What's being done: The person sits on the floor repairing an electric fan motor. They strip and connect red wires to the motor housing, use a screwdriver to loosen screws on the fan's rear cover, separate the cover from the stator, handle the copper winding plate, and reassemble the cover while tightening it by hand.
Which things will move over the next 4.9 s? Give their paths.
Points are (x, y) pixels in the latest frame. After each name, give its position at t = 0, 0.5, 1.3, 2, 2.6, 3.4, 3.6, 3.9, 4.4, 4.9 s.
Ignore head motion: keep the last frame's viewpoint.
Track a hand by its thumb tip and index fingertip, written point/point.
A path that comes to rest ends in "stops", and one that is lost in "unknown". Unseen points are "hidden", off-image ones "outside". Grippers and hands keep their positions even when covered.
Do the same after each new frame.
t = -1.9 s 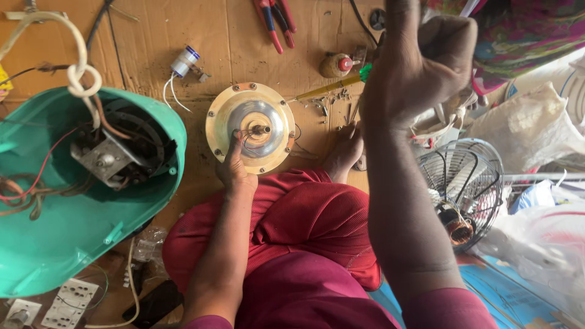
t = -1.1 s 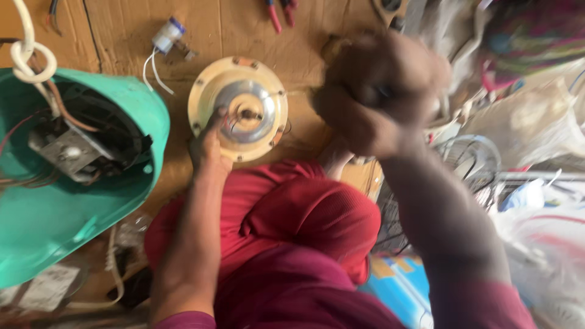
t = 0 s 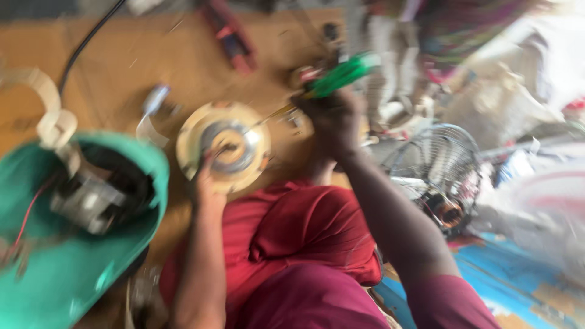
green-handled screwdriver with yellow shaft: (311, 93) (281, 88) (291, 93) (368, 69) (332, 108) (317, 110) (317, 108) (317, 108) (315, 109) (317, 102)
fan motor housing with copper-wound stator and shaft: (224, 148) (211, 148) (215, 147) (218, 146) (223, 144) stops
left hand: (209, 149)/(205, 140) (164, 151)/(178, 140) (170, 156)/(176, 147) (210, 177)/(194, 170) (204, 169)/(200, 164) (193, 165)/(198, 161) stops
right hand: (296, 104)/(307, 89) (273, 96)/(277, 74) (277, 101)/(281, 80) (396, 64)/(405, 46) (347, 102)/(394, 73) (330, 105)/(361, 79) (332, 101)/(363, 78) (332, 101)/(365, 77) (328, 105)/(357, 81) (366, 79)/(374, 57)

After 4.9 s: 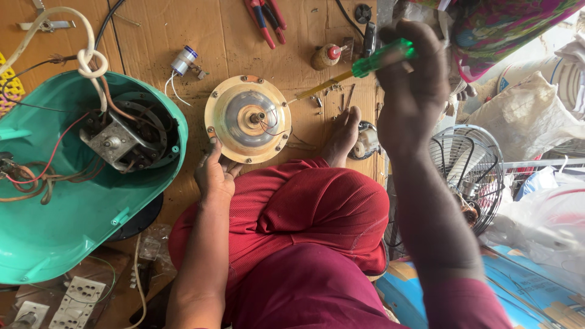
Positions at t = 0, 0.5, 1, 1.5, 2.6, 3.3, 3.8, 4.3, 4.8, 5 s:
green-handled screwdriver with yellow shaft: (346, 76) (363, 64) (355, 25) (331, 82) (346, 88) (378, 5) (406, 30) (359, 110) (347, 115) (330, 114)
fan motor housing with copper-wound stator and shaft: (248, 119) (247, 123) (244, 125) (246, 117) (244, 116) (242, 124) (242, 124) (229, 125) (232, 126) (232, 129)
left hand: (215, 138)/(218, 138) (214, 143)/(219, 140) (209, 143)/(214, 140) (216, 150)/(213, 152) (230, 114)/(233, 114) (208, 95)/(207, 100) (198, 74)/(200, 81) (271, 121)/(265, 119) (268, 95)/(259, 102) (198, 88)/(191, 90)
right hand: (399, 54)/(410, 32) (430, 9)/(433, 39) (393, 1)/(389, 18) (368, 63)/(385, 25) (327, 91)/(336, 62) (326, 98)/(327, 80) (381, 76)/(385, 54) (344, 139)/(341, 122) (327, 143)/(326, 126) (316, 142)/(315, 128)

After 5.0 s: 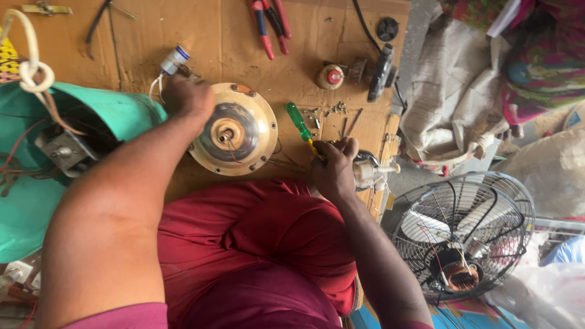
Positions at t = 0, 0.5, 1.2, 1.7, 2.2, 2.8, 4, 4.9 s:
green-handled screwdriver with yellow shaft: (314, 149) (313, 169) stops
fan motor housing with copper-wound stator and shaft: (231, 130) (234, 132) (243, 122) (233, 122) (226, 131) (223, 128) (197, 83) (197, 83)
round motor cover with yellow inner ring: hidden hidden (256, 135) (249, 132) (245, 136) (243, 133) (258, 144) (255, 124)
left hand: (203, 83)/(197, 84) (199, 105)/(192, 105) (209, 126)/(208, 118) (209, 131)/(198, 121) (211, 139)/(200, 130) (208, 133)/(197, 125) (217, 142)/(206, 129) (214, 176)/(201, 135)
right hand: (315, 159)/(317, 144) (282, 149)/(289, 139) (292, 116)/(280, 114) (289, 124)/(280, 113) (280, 130)/(278, 113) (281, 123)/(276, 113) (279, 128)/(274, 124) (345, 122)/(308, 111)

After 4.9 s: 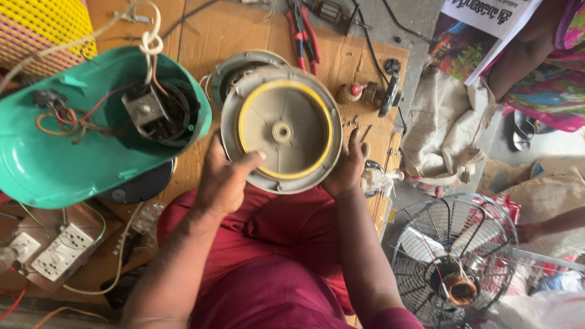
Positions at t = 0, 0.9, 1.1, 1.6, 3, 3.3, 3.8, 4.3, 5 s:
fan motor housing with copper-wound stator and shaft: (245, 69) (245, 69) (245, 69) (245, 69) (274, 110) (275, 108) (278, 108) (268, 123) (268, 129)
round motor cover with yellow inner ring: (282, 131) (189, 8) (183, 16) (198, 36) stops
left hand: (258, 153)/(251, 120) outside/(172, 14) (187, 11)/(177, 29) (254, 67)/(228, 84) (250, 90)/(236, 109) (251, 88)/(235, 106) (257, 87)/(238, 105) (239, 112)/(238, 131) (231, 142)/(237, 129)
right hand: (359, 135)/(325, 127) (296, 162)/(290, 144) (294, 161)/(288, 144) (283, 164)/(282, 153) (262, 160)/(279, 130) (263, 164)/(290, 133) (261, 166)/(273, 135) (298, 147)/(286, 146) (316, 139)/(316, 134)

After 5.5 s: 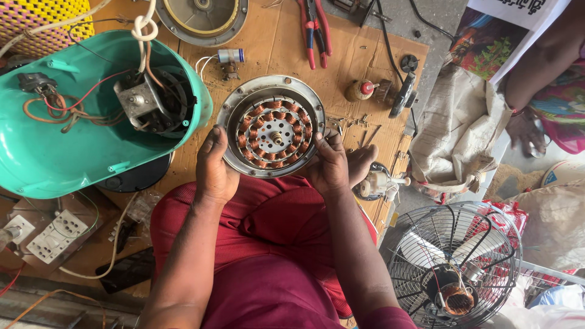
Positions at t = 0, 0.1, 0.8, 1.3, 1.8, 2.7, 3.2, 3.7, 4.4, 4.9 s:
fan motor housing with copper-wound stator and shaft: (271, 127) (272, 127) (265, 136) (264, 139) (265, 139) (262, 133) (265, 134) (261, 131) (259, 130) (263, 128)
left hand: (218, 129)/(232, 117) (218, 129)/(232, 117) (217, 129)/(231, 128) (220, 132)/(233, 134) (221, 131)/(234, 133) (239, 138)/(243, 129) (245, 140)/(247, 130) (235, 139)/(238, 129) stops
right hand: (319, 135)/(320, 131) (320, 136)/(321, 132) (318, 135)/(309, 130) (316, 133)/(307, 131) (314, 132)/(307, 132) (320, 129)/(317, 123) (279, 167)/(305, 127) (291, 157)/(300, 135) (294, 153)/(299, 132) (316, 136)/(314, 127)

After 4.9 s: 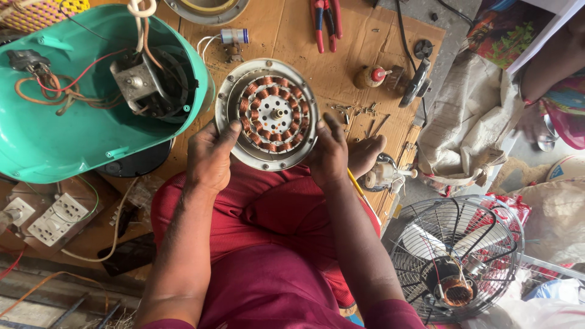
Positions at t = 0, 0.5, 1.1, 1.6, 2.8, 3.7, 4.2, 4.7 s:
fan motor housing with copper-wound stator and shaft: (267, 114) (303, 117) (301, 108) (284, 108) (299, 113) (314, 173) (314, 173) hidden
left hand: (235, 126)/(240, 116) (263, 125)/(263, 126) (295, 113)/(292, 100) (286, 107)/(257, 86) (275, 114)/(263, 113) unknown
right hand: (322, 124)/(319, 114) (327, 124)/(321, 128) (305, 131)/(309, 110) (313, 136)/(313, 120) (317, 124)/(315, 126) (361, 182)/(357, 178) (360, 196)/(357, 190) (361, 170)/(350, 163)

